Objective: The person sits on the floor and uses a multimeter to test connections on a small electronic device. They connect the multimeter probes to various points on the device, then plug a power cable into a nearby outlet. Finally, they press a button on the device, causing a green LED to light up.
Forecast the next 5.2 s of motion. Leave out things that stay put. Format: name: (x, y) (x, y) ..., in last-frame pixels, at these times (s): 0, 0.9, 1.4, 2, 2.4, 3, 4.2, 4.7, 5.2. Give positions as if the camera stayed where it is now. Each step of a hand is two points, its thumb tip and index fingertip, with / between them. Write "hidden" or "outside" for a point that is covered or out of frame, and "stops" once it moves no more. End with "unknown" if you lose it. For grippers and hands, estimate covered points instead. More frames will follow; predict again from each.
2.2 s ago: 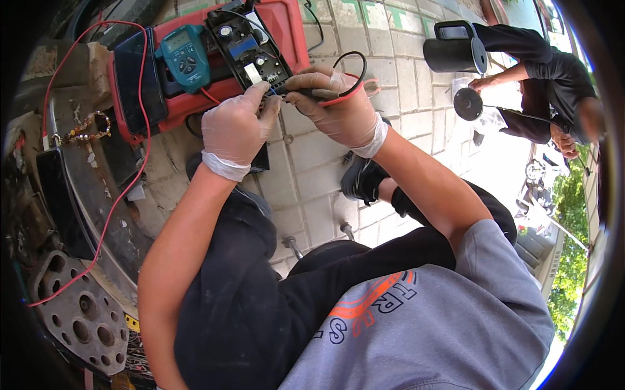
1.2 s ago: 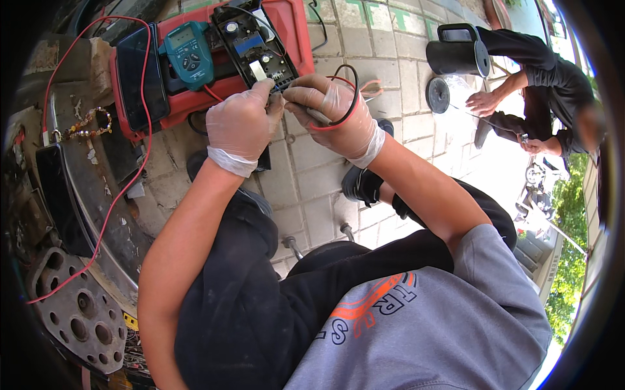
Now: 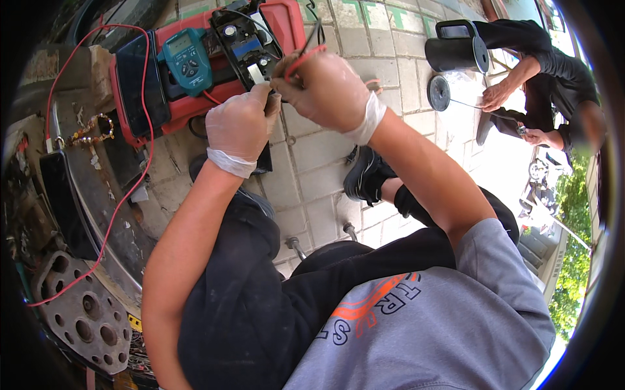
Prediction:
red multimeter probe: (290, 74) (323, 105) (312, 108) (301, 89) (295, 86) (315, 129) (298, 111) stops
black multimeter probe: (291, 66) (311, 97) (307, 100) (297, 82) (292, 77) (313, 94) (238, 68) (246, 69) (246, 70)
left hand: (275, 97)/(266, 90) (275, 97)/(265, 90) (276, 98)/(266, 90) (281, 100)/(270, 90) (285, 100)/(278, 80) (277, 87)/(272, 82) (260, 85)/(260, 77) (266, 86)/(266, 79) (265, 86)/(265, 79)
right hand: (280, 88)/(287, 81) (297, 97)/(296, 86) (289, 103)/(289, 90) (284, 94)/(286, 82) (282, 91)/(276, 66) (329, 85)/(304, 121) (288, 110)/(277, 115) stops

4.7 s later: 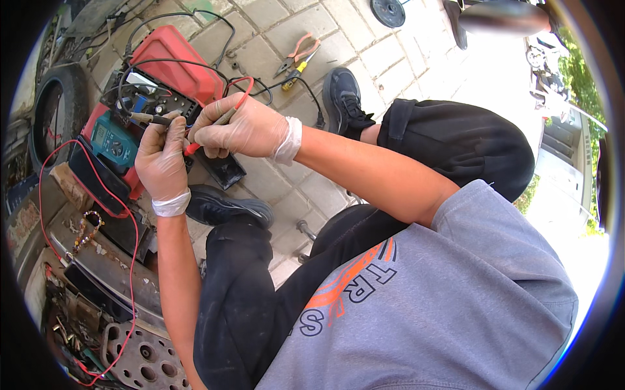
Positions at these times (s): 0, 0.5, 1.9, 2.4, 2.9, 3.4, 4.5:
red multimeter probe: (207, 135) (207, 134) (217, 135) (217, 137) (249, 137) hidden (303, 108)
black multimeter probe: (154, 119) (156, 119) (157, 118) (156, 118) (210, 120) hidden (297, 107)
left hand: (179, 120)/(177, 114) (179, 120)/(177, 113) (180, 120)/(178, 115) (180, 120)/(177, 113) (216, 134)/(210, 126) (86, 210)/(144, 209) unknown
right hand: (199, 139)/(197, 145) (200, 139)/(198, 144) (206, 141)/(205, 146) (206, 143)/(203, 147) (217, 124)/(212, 117) (233, 215)/(209, 143) (226, 343)/(226, 338)

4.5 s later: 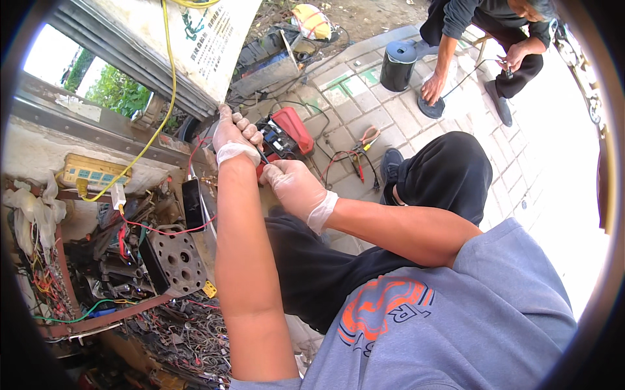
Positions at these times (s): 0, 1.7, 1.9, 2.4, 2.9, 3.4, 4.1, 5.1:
red multimeter probe: (358, 170) (358, 170) (358, 170) (364, 168) (326, 159) (297, 140) (293, 140) (300, 144)
black multimeter probe: (353, 166) (353, 166) (353, 166) (358, 167) (319, 144) (290, 139) (290, 138) (291, 146)
black cable with connector plug: (260, 153) (274, 191) (270, 171) (296, 174) (292, 176) (293, 179) (296, 177) (290, 174)
left hand: (218, 103)/(232, 121) (267, 160)/(284, 178) (273, 168)/(278, 176) (302, 175)/(306, 171) (297, 179)/(302, 174) (297, 183)/(303, 175) (300, 179)/(305, 180) (298, 165)/(299, 176)
right hand: (266, 167)/(263, 184) (312, 228)/(308, 214) (344, 192)/(349, 189) (360, 179)/(367, 177) (324, 156)/(325, 158) (297, 159)/(299, 160) (296, 163)/(297, 163) (310, 142)/(310, 153)

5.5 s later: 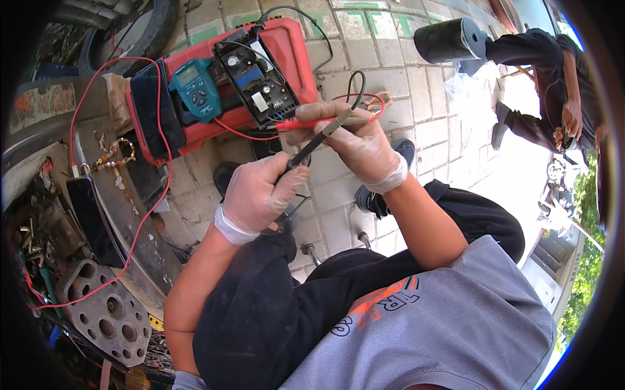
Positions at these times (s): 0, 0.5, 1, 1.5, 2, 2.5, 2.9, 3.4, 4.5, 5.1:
red multimeter probe: (308, 124) (344, 139) (344, 145) (344, 145) (336, 150) (330, 125) (305, 110) (301, 110) (298, 116) (297, 106)
black multimeter probe: (317, 140) (330, 151) (334, 160) (329, 156) (323, 162) (328, 167) (325, 165) (325, 168) (327, 168) (319, 157)
black cable with connector plug: (287, 170) (280, 180) (275, 177) (278, 187) (281, 187) (287, 189) (288, 187) (288, 188) (289, 188) (285, 177)
left hand: (307, 173)/(291, 177) (308, 187)/(298, 170) (301, 185)/(298, 158) (309, 196)/(305, 172) (310, 183)/(291, 182) (317, 186)/(292, 188) (316, 187)/(291, 185) (318, 188)/(292, 187) (316, 185)/(294, 185) (315, 176)/(287, 178)
right hand: (319, 127)/(301, 111) (328, 160)/(330, 135) (328, 175)/(342, 151) (329, 165)/(332, 139) (323, 172)/(323, 151) (321, 132)/(316, 112) (293, 113)/(297, 104) stops

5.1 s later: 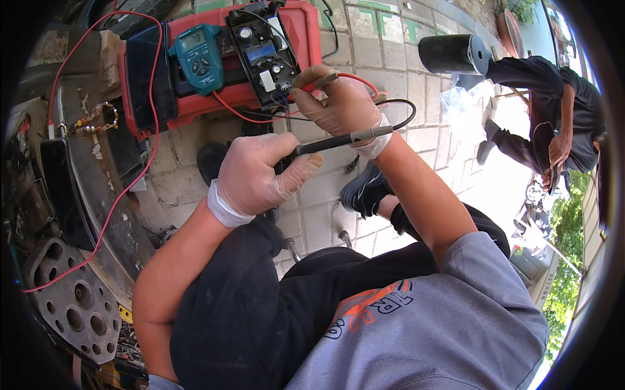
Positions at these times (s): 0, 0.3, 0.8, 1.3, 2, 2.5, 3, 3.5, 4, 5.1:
red multimeter probe: (312, 86) (310, 83) (309, 89) (314, 85) (379, 133) (371, 132) (366, 135) (330, 118) (323, 102) (308, 97)
black multimeter probe: (340, 140) (341, 140) (343, 140) (341, 141) (350, 129) (344, 130) (339, 133) (340, 135) (330, 130) (274, 92)
black cable with connector plug: (284, 163) (285, 163) (285, 163) (284, 163) (286, 161) (289, 168) (285, 170) (286, 173) (280, 167) (249, 136)
left hand: (318, 165)/(286, 164) (320, 163)/(287, 163) (321, 165)/(289, 164) (320, 166)/(289, 164) (326, 184)/(310, 145) (321, 174)/(306, 158) (314, 170)/(295, 165) (315, 171)/(296, 167) (306, 165)/(289, 162) (269, 127)/(273, 127)
right hand: (295, 96)/(300, 88) (292, 97)/(296, 86) (291, 100)/(296, 88) (296, 98)/(299, 87) (352, 121)/(345, 116) (344, 124)/(336, 127) (340, 128)/(328, 128) (347, 101)/(329, 112) (325, 94)/(318, 95) (314, 84)/(298, 93)

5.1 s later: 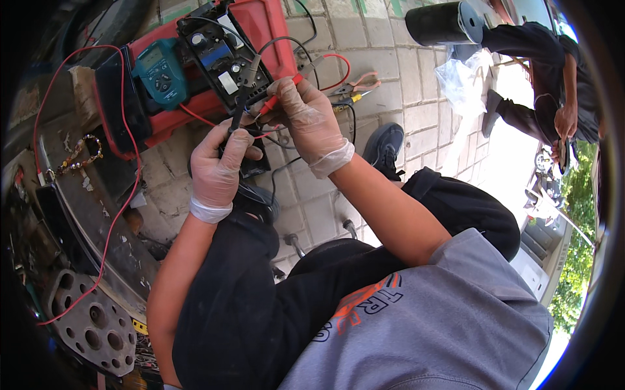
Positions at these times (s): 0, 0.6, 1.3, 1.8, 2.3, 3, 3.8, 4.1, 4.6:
red multimeter probe: (280, 94) (282, 91) (283, 92) (288, 97) (289, 99) (290, 95) (288, 98) (287, 110) (294, 107)
black multimeter probe: (244, 95) (241, 92) (252, 98) (264, 110) (273, 114) (273, 114) (269, 112) (266, 114) (264, 121)
black cable with connector plug: (226, 144) (224, 144) (229, 149) (236, 153) (241, 156) stops
left hand: (243, 132)/(250, 131) (239, 130)/(246, 126) (248, 136)/(251, 128) (259, 144)/(254, 138) (264, 147)/(257, 134) (260, 148)/(255, 141) (262, 145)/(252, 141) stops
right hand: (284, 78)/(271, 90) (277, 82)/(270, 91) (257, 111)/(256, 105) (258, 110)/(251, 104) (262, 118)/(248, 110) (259, 113)/(249, 114) (260, 118)/(245, 112) (265, 124)/(248, 115) (263, 101)/(247, 121)

